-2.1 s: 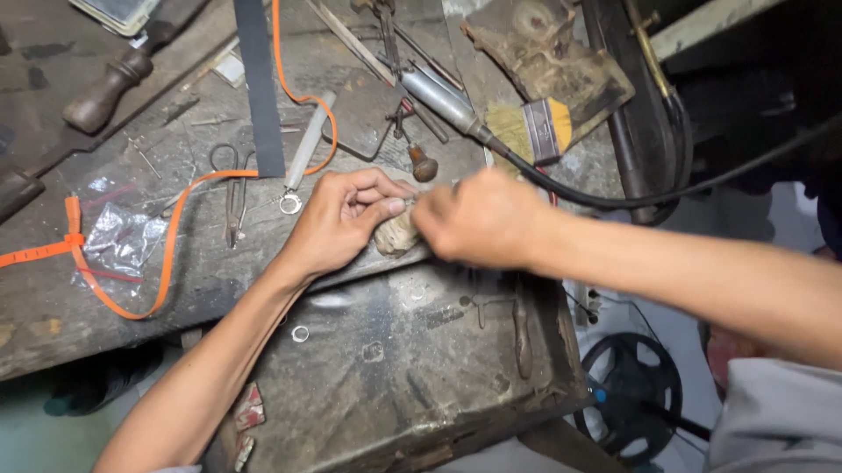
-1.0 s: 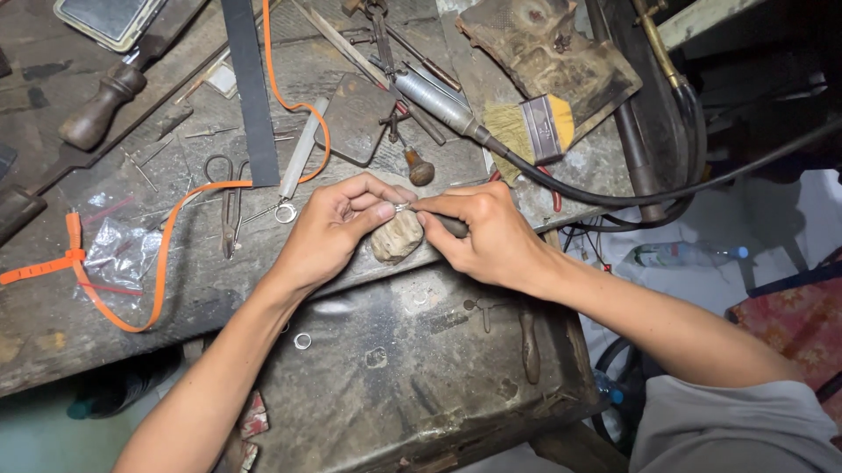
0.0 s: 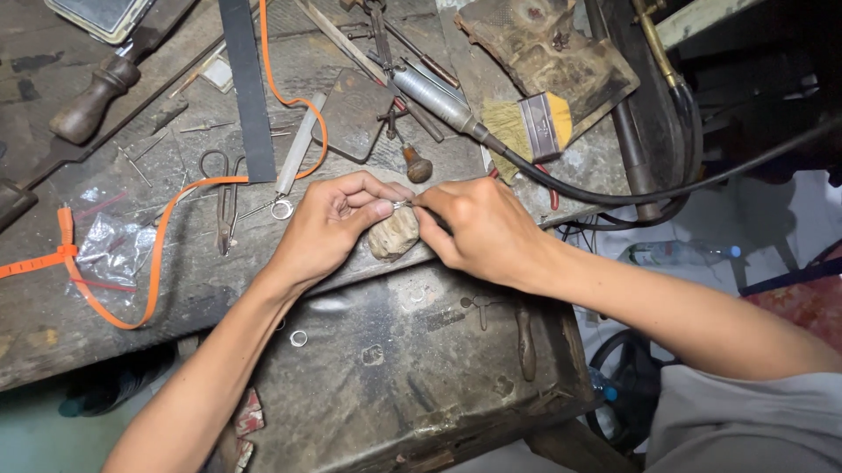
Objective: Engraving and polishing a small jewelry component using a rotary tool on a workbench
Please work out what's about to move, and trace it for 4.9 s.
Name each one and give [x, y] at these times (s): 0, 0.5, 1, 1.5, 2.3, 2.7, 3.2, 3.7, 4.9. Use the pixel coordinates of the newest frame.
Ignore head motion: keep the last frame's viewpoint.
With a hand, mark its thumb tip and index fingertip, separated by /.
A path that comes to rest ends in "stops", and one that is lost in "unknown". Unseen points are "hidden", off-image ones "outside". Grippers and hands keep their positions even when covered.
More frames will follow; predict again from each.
wooden-handled graver: [437, 218] hidden hidden hidden hidden hidden hidden hidden [382, 42]
right hand: [421, 214]/[422, 216] [429, 210]/[427, 204] [418, 206]/[430, 213] [418, 210]/[425, 213] [412, 209]/[422, 212] [416, 210]/[424, 214] [433, 217]/[424, 204] [435, 140]/[419, 112] [469, 196]/[472, 175]

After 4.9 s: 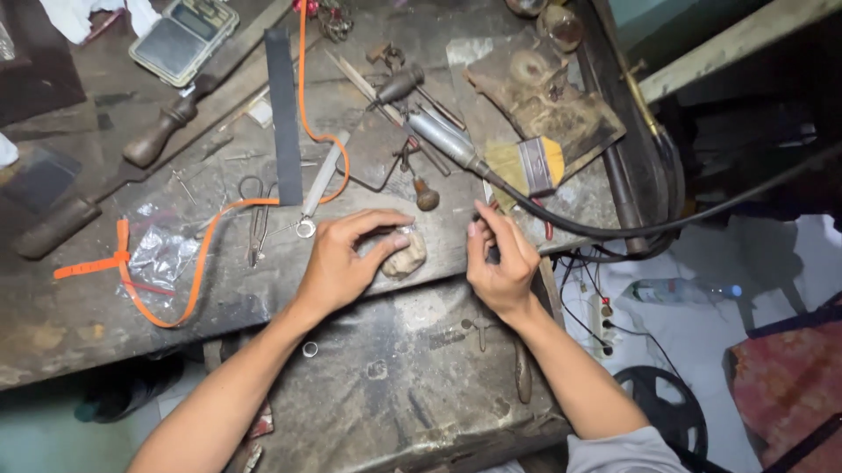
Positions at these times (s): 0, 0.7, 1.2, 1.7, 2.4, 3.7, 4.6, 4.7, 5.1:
silver ring: [405, 230] [397, 227] [397, 227] [391, 226] [380, 229] [389, 225] stops
silver rotary tool handpiece: [442, 138] [442, 138] [442, 138] [442, 138] [473, 200] [460, 261] [438, 273] [433, 269] [434, 266]
small metal chuck key: [405, 154] [405, 154] [405, 154] [405, 154] [414, 160] [421, 257] [408, 267] [404, 263] [403, 256]
left hand: [407, 238]/[411, 222] [404, 235]/[396, 233] [403, 235]/[394, 235] [396, 235]/[395, 227] [386, 236]/[379, 220] [412, 267]/[410, 248] [394, 269]/[397, 261] [389, 262]/[396, 252] [388, 263]/[393, 256]
right hand: [473, 224]/[475, 206] [474, 226]/[475, 208] [468, 225]/[470, 206] [459, 175]/[475, 130] [485, 225]/[494, 201] [442, 251]/[437, 243] [423, 260]/[409, 264] [419, 266]/[401, 252] [431, 276]/[397, 272]

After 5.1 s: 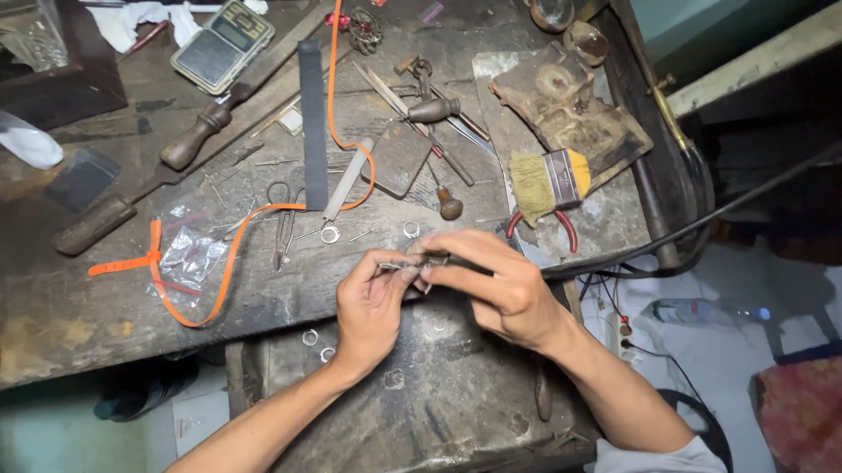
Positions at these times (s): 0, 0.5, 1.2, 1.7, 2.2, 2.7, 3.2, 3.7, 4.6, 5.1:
silver rotary tool handpiece: [460, 269] [474, 270] [498, 261] [496, 255] [506, 249] [505, 250] [505, 246] [504, 245] [487, 255] [478, 254]
small metal chuck key: [429, 259] hidden hidden hidden hidden hidden hidden hidden [460, 238] [453, 238]
left hand: [410, 267]/[416, 260] [317, 190]/[316, 195] [365, 223]/[382, 207] [360, 248]/[376, 206] [279, 250]/[280, 226] [296, 255]/[308, 223] [291, 251]/[301, 212] [297, 273]/[309, 230] [421, 232]/[424, 225] [432, 244]/[434, 235]
right hand: [458, 278]/[422, 275] [470, 287]/[437, 270] [466, 263]/[458, 243] [463, 258]/[453, 236] [476, 250]/[477, 221] [479, 246]/[477, 221] [479, 242]/[479, 218] [478, 241]/[477, 216] [457, 251]/[462, 216] [450, 252]/[454, 217]

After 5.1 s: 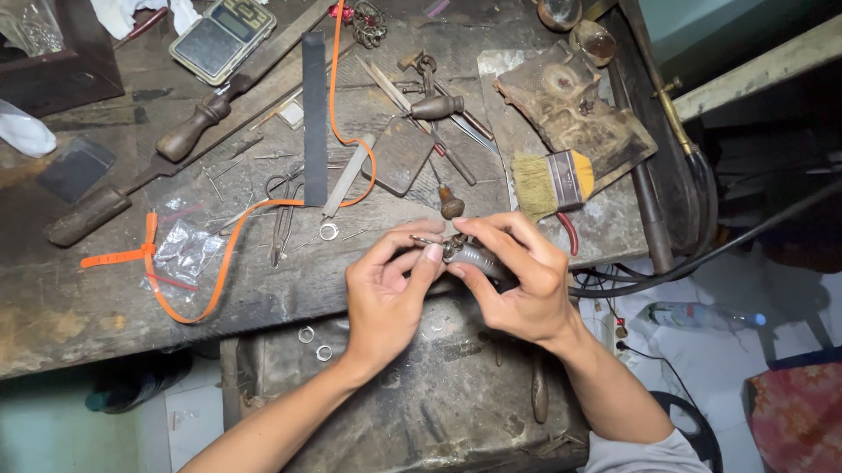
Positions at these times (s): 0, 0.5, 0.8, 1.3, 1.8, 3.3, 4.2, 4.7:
silver rotary tool handpiece: [480, 259] [477, 250] [480, 222] [483, 239] [478, 241] [493, 241] stops
small metal chuck key: [457, 243] [449, 233] [452, 202] [453, 220] [457, 213] stops
thin metal bur bit: [425, 240] [421, 233] [425, 229] [430, 222] stops
orange charging cable: [246, 215] [246, 215] [246, 215] [246, 215] [241, 227] [419, 86] [350, 10] [347, 10]
left hand: [435, 249]/[437, 239] [437, 248]/[430, 217] [352, 223]/[319, 168] [343, 270]/[326, 229] [118, 274]/[106, 274] outside outside outside
right hand: [454, 258]/[459, 223] [455, 249]/[458, 214] [466, 220]/[465, 188] [460, 243]/[455, 210] [475, 248]/[482, 197] outside outside outside

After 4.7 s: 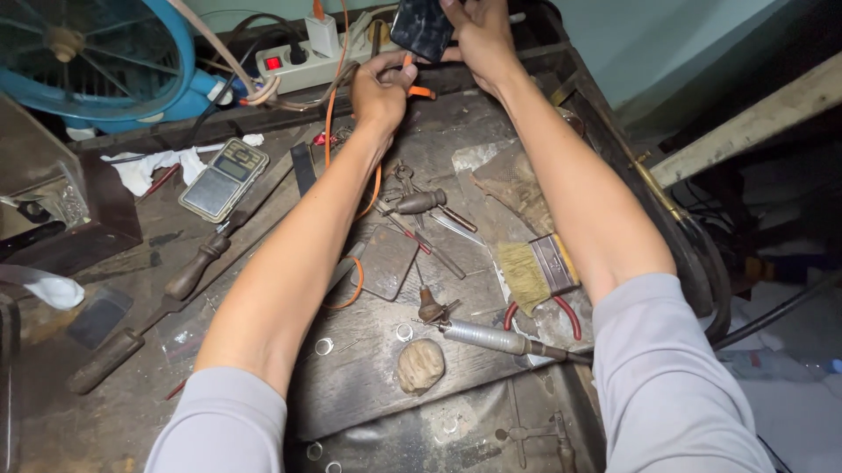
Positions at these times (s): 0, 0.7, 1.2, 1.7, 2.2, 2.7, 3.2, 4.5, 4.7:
orange charging cable: [329, 138] [328, 129] [327, 138] [330, 129] [333, 133] [337, 228] stops
black smartphone: [422, 26] [411, 19] [408, 23] outside [408, 14] [402, 83] stops
left hand: [415, 66]/[411, 55] [412, 55]/[409, 50] [397, 50]/[372, 40] [404, 41]/[381, 25] [417, 87]/[424, 62] [407, 241]/[382, 221] [302, 412]/[285, 368] outside outside
right hand: outside outside [417, 8]/[424, 13] [419, 12]/outside [421, 22]/[434, 9] [495, 31]/[502, 19] [496, 353]/[493, 308] outside/[385, 459] [446, 448]/[405, 446]

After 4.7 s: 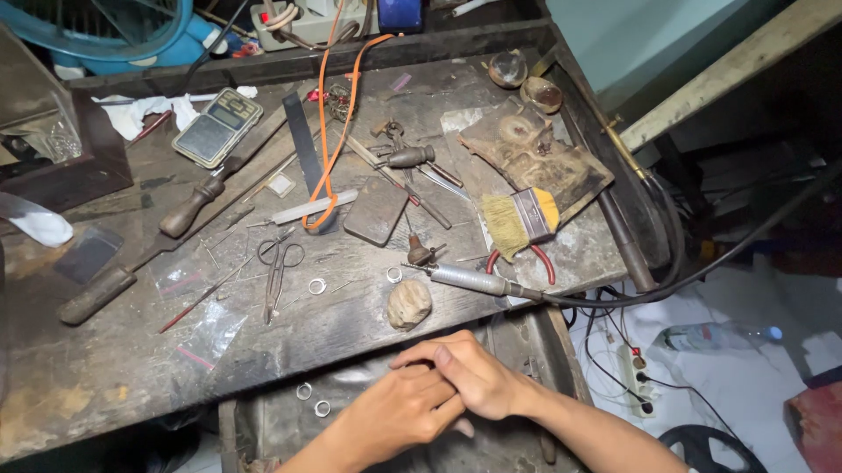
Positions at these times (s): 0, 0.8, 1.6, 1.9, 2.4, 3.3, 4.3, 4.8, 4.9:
left hand: [475, 427]/[454, 403] [436, 412]/[460, 409] [438, 414]/[461, 410] [439, 415]/[460, 410] [440, 416]/[460, 410] [443, 417]/[461, 410] [439, 416]/[456, 405] [426, 381]/[469, 371] [428, 382]/[467, 369]
right hand: [434, 351]/[395, 364] [411, 382]/[390, 369] [409, 385]/[389, 373] [410, 387]/[389, 374] [411, 386]/[390, 376] [409, 388]/[388, 377] [422, 370]/[401, 343] [455, 289]/[457, 261] [457, 288]/[457, 260]

